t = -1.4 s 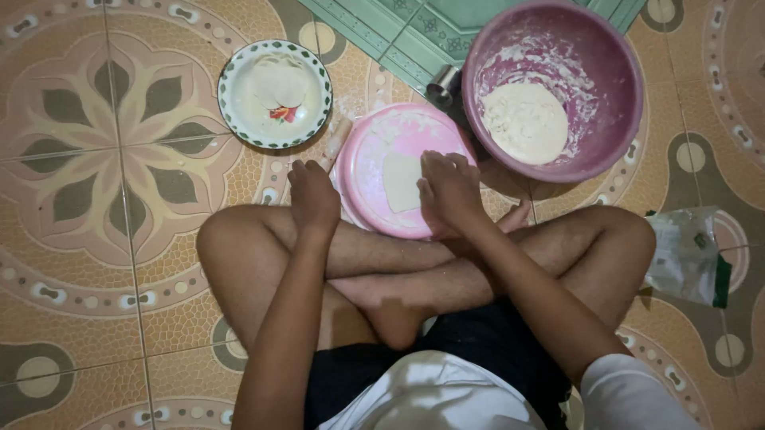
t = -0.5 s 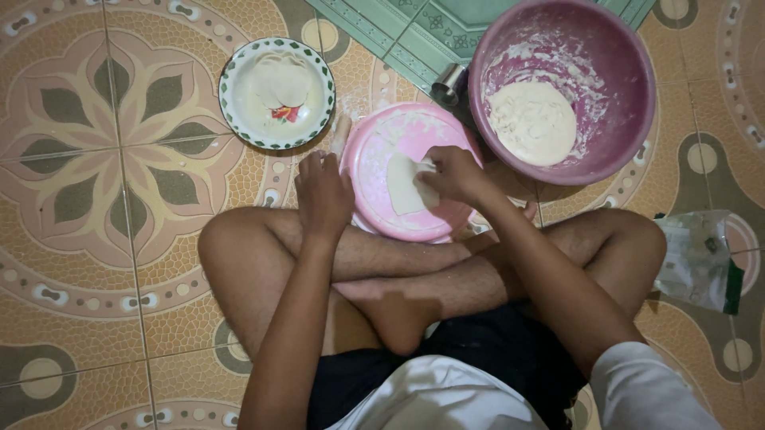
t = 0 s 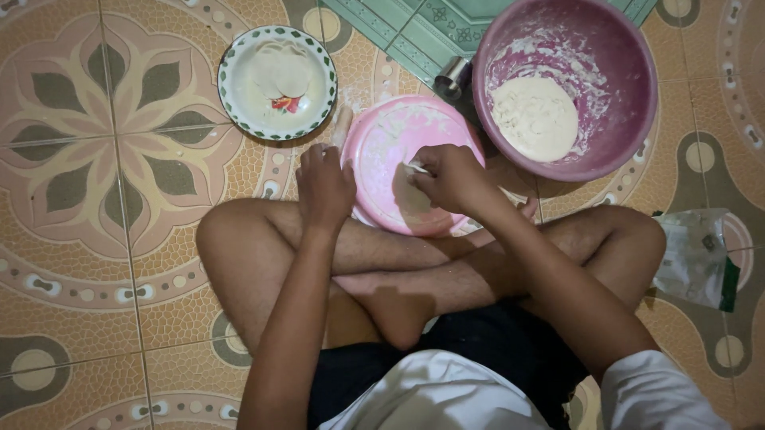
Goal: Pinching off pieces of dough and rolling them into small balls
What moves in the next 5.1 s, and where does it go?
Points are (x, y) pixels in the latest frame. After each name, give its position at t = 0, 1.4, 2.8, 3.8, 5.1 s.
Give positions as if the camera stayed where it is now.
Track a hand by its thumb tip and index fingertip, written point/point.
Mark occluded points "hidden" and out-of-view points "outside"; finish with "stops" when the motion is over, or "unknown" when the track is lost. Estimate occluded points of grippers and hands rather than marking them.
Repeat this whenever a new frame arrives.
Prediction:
metal ring cutter: (452, 79) hidden hidden (412, 179) (413, 76)
left hand: (350, 164)/(339, 157) (348, 153)/(341, 148) (348, 162)/(340, 159) (349, 157)/(342, 160) (368, 159)/(361, 159)
right hand: (417, 176)/(414, 173) (430, 86)/(456, 48) (374, 166)/(380, 129) (404, 202)/(424, 153) (417, 156)/(419, 151)

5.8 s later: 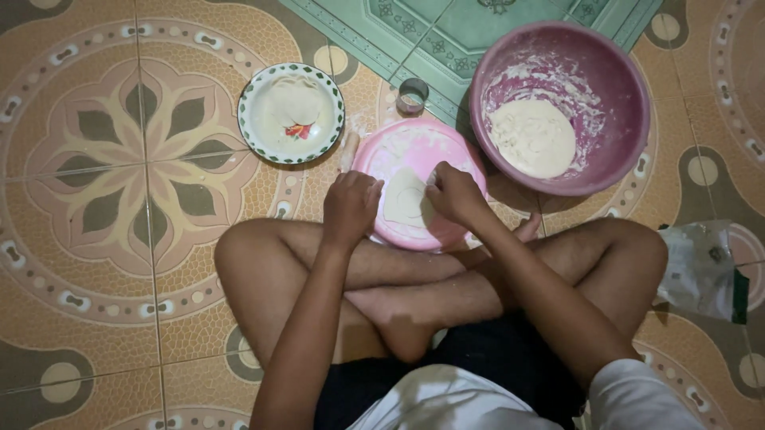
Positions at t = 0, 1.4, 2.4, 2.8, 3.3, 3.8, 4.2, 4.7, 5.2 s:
piece of white dough: (406, 198) (411, 206) (455, 210) (471, 195) (452, 208) (469, 208) (453, 202) (467, 211) (479, 208)
left hand: (384, 185)/(375, 187) (400, 208)/(416, 192) (395, 198)/(398, 191) (402, 201)/(403, 196) (405, 202)/(403, 198) stops
right hand: (429, 190)/(435, 185) (445, 175)/(453, 177) (445, 177)/(446, 186) (491, 163)/(470, 204) (447, 191)/(440, 179) (488, 170)/(471, 214) (470, 175)/(443, 183) (491, 174)/(470, 219) (512, 172)/(483, 190)

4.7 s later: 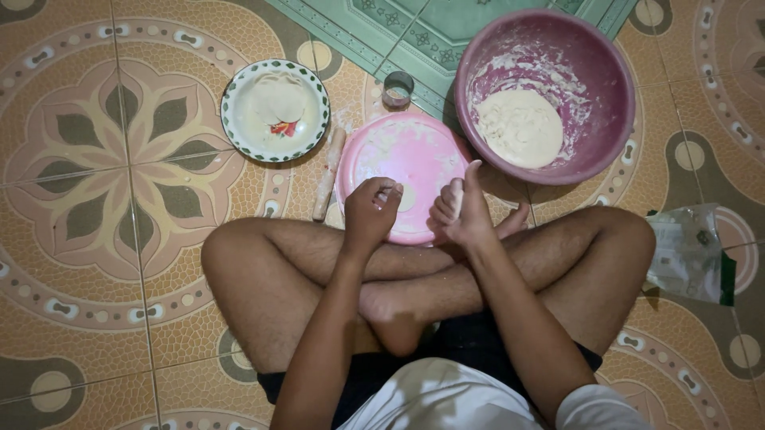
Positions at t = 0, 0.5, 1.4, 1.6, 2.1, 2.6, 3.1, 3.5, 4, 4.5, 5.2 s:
piece of white dough: (457, 197) (469, 194) (457, 195) (470, 193) (427, 184) (452, 172) (538, 128) (535, 136) (532, 145) (529, 154) (529, 154)
left hand: (401, 190)/(396, 188) (400, 191)/(395, 189) (395, 191)/(395, 185) (397, 191)/(395, 186) (405, 191)/(404, 187) (433, 189)/(440, 182) (522, 138)/(517, 131) (522, 155)/(530, 156) (491, 145)/(491, 137) (381, 198)/(385, 193) (385, 195)/(383, 186)
right hand: (482, 159)/(462, 206) (504, 157)/(475, 177) (475, 157)/(467, 182) (501, 160)/(486, 195) (432, 181)/(426, 172) (447, 171)/(450, 158) (538, 135)/(550, 131) (530, 156)/(537, 148) (510, 139)/(505, 133) (407, 215)/(411, 177) (412, 215)/(410, 202)

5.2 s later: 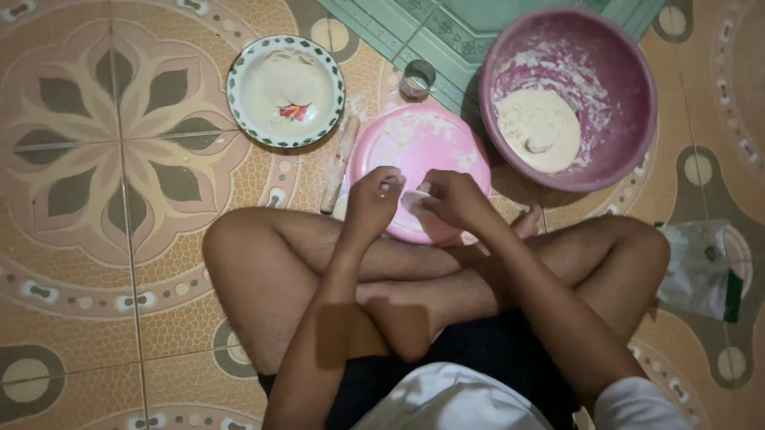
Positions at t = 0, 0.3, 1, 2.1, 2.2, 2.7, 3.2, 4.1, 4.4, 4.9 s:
piece of white dough: (538, 142) (538, 142) (538, 142) (538, 142) (538, 142) (538, 142) (551, 138) (577, 129) (580, 133) (578, 136)
small round dough wrapper: (415, 196) (406, 189) (296, 113) hidden hidden hidden hidden hidden hidden hidden
left hand: (404, 184)/(402, 175) (395, 189)/(396, 183) (277, 111)/(282, 106) (427, 143)/(429, 133) (473, 148)/(475, 140) (564, 134)/(565, 126) (566, 124)/(560, 116) (583, 143)/(577, 140) (579, 147)/(577, 139) (581, 147)/(577, 145)
right hand: (426, 206)/(425, 193) (423, 188)/(423, 181) (303, 120)/(311, 114) (439, 156)/(440, 154) (485, 165)/(484, 162) (589, 161)/(591, 146) (542, 170)/(551, 160) (590, 142)/(594, 135) (606, 136)/(604, 134) (593, 143)/(592, 140)

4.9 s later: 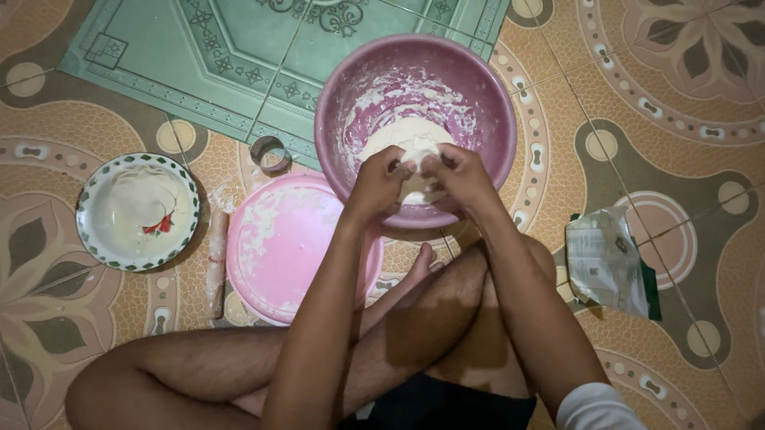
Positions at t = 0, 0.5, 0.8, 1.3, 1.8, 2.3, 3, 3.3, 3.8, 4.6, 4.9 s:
piece of white dough: (418, 155) (417, 163) (419, 154) (410, 152) (417, 154) (406, 146) (372, 138) (380, 141) (384, 138) (400, 148) (406, 149)
left hand: (416, 171)/(413, 169) (413, 166)/(413, 163) (412, 164)/(412, 168) (419, 169)/(412, 167) (414, 166)/(411, 163) (405, 161)/(401, 147) (367, 147)/(364, 133) (374, 147)/(370, 132) (374, 146)/(370, 134) (399, 149)/(397, 144) (405, 156)/(401, 146)
right hand: (425, 164)/(425, 160) (413, 185)/(417, 176) (419, 174)/(420, 170) (426, 155)/(427, 152) (428, 159)/(432, 157) (424, 148)/(421, 143) (408, 191)/(409, 176) (408, 186)/(406, 167) (414, 152)/(420, 138) (412, 162)/(414, 150) (419, 166)/(423, 137)

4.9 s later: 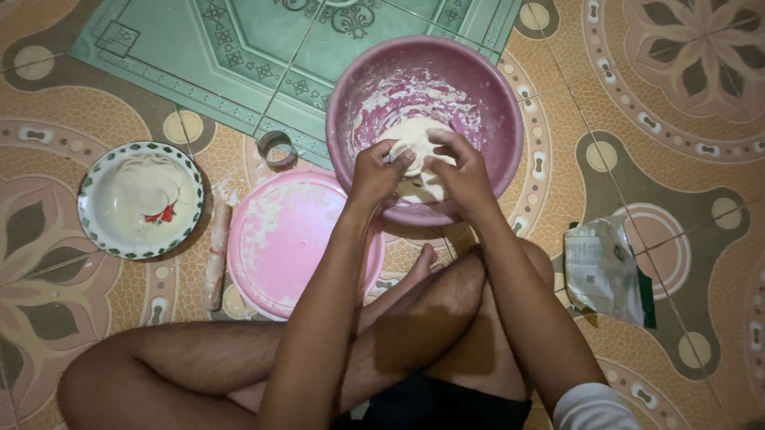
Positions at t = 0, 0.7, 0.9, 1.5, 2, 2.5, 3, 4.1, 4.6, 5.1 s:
piece of white dough: (412, 153) (409, 156) (423, 159) (441, 155) (436, 173) (365, 238) (340, 254) (352, 244) (358, 287) (352, 262)
left hand: (412, 159)/(408, 149) (409, 169)/(413, 146) (410, 160)/(414, 147) (439, 161)/(405, 100) (424, 209)/(384, 146) (309, 263)/(301, 243) (307, 265)/(308, 248) (294, 290)/(286, 263) (280, 278)/(294, 258) (265, 243)/(278, 233)
right hand: (425, 170)/(430, 142) (433, 162)/(427, 152) (427, 169)/(428, 153) (471, 125)/(436, 139) (449, 121)/(441, 170) (372, 210)/(353, 217) (356, 210)/(342, 240) (366, 215)/(340, 221) (388, 225)/(367, 281) (372, 215)/(340, 232)

